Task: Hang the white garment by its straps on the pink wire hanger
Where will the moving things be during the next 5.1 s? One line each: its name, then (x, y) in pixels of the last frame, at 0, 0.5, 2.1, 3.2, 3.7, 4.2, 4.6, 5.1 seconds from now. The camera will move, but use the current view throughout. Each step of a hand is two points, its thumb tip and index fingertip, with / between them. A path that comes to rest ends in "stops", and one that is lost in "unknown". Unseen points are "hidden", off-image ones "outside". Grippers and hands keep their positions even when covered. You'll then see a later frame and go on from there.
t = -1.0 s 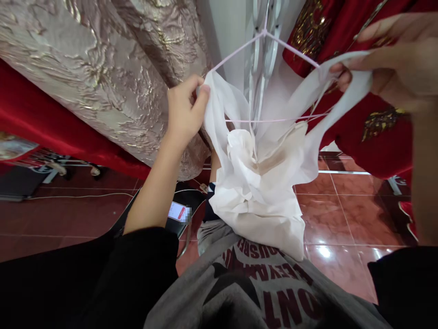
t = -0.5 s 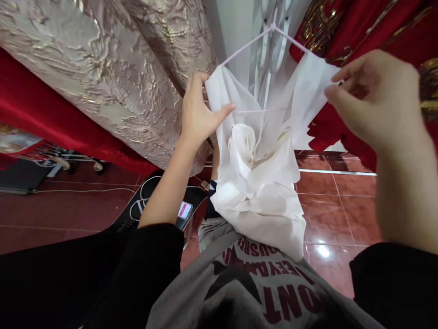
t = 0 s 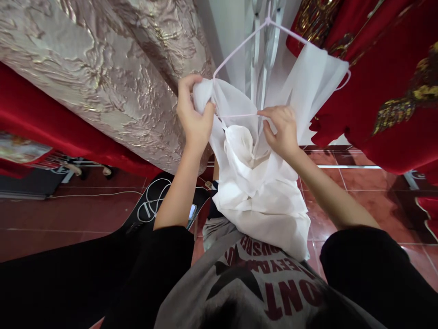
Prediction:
white garment with sheer straps: (260, 172) (259, 174) (262, 175) (260, 181) (259, 185) (259, 182) (261, 182) (263, 173)
pink wire hanger: (270, 75) (269, 77) (269, 79) (272, 78) (283, 78) (283, 78) (282, 79) (269, 75)
left hand: (213, 104)/(199, 85) (166, 114)/(155, 107) (193, 113)/(210, 127) (204, 117)/(219, 129) (201, 136)/(190, 125) (201, 92)/(194, 75) (232, 92)/(222, 71) (209, 89)/(216, 82)
right hand: (264, 123)/(256, 117) (268, 129)/(259, 122) (312, 124)/(333, 138) (309, 105)/(325, 76) (279, 115)/(281, 103) unknown

